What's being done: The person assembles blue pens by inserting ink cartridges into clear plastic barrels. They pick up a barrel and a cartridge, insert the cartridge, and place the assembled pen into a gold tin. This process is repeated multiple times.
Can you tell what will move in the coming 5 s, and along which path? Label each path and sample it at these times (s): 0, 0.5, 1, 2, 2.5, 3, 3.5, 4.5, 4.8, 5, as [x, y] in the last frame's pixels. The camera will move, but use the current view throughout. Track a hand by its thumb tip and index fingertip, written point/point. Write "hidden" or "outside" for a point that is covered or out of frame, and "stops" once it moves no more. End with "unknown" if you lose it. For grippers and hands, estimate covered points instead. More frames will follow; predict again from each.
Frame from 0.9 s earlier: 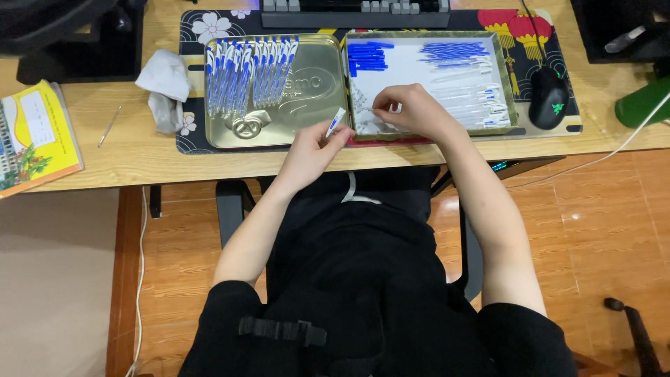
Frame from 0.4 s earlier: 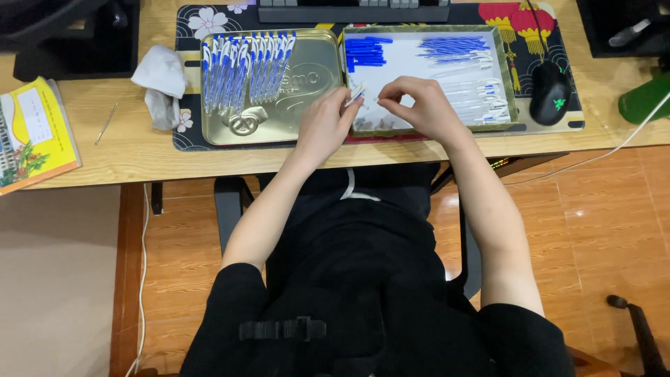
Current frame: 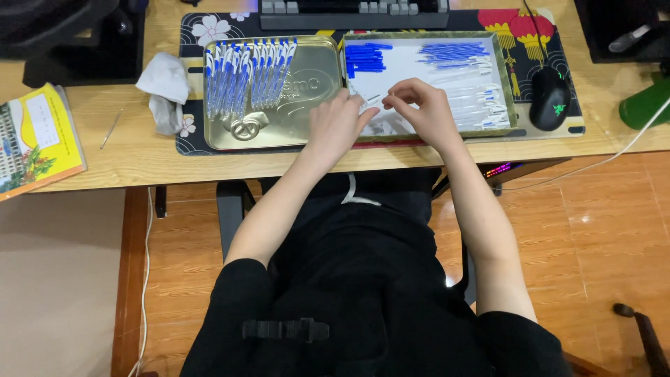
clear pen barrel with white clip: [356, 110] [354, 122] [342, 115] [325, 136] [338, 146] [333, 148] [335, 149] [351, 152] [342, 147] [338, 144]
small metal spring: [374, 98] [370, 113] hidden hidden hidden hidden hidden hidden hidden hidden
blue ink cartridge: hidden hidden hidden [443, 42] [412, 106] [390, 118] hidden hidden hidden hidden
left hand: [371, 114]/[361, 111] [368, 122]/[362, 115] [348, 116]/[354, 109] [335, 139]/[339, 123] [347, 149]/[350, 136] [346, 150]/[347, 138] [350, 151]/[350, 139] [364, 154]/[366, 145] [354, 149]/[357, 141] [350, 147]/[352, 138]
right hand: [388, 99]/[386, 92] [377, 104]/[377, 102] [366, 103]/[362, 92] [441, 52]/[437, 39] [408, 109]/[401, 105] [389, 119]/[383, 116] [431, 106]/[431, 105] [453, 60]/[453, 64] [411, 60]/[408, 61] [385, 68]/[380, 64]

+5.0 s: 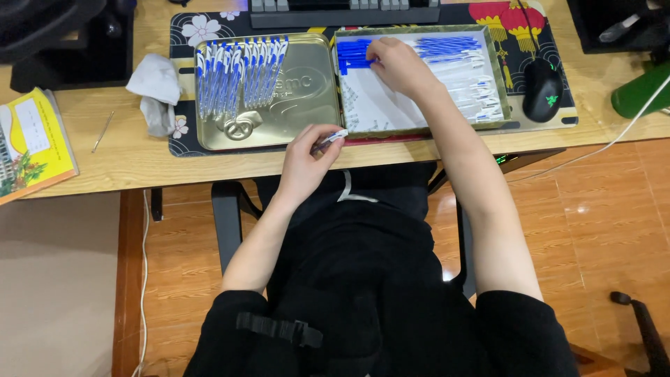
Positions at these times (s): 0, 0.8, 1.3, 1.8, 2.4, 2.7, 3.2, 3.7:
clear pen barrel with white clip: [329, 139] [322, 140] [338, 144] [335, 144] [334, 142] [340, 145] [343, 155] [352, 147]
blue pen plunger: hidden [375, 86] [371, 124] [367, 125] [364, 129] [363, 140] hidden hidden
left hand: [340, 142]/[343, 133] [339, 138]/[337, 129] [352, 143]/[348, 135] [349, 143]/[346, 133] [346, 144]/[344, 134] [350, 148]/[349, 140] [353, 156]/[359, 147] [350, 148]/[350, 135]
right hand: [375, 62]/[370, 59] [367, 96]/[368, 87] [354, 132]/[358, 125] [352, 134]/[353, 132] [358, 134]/[358, 120] [374, 122]/[366, 97] [369, 140]/[366, 93] [397, 141]/[394, 89]

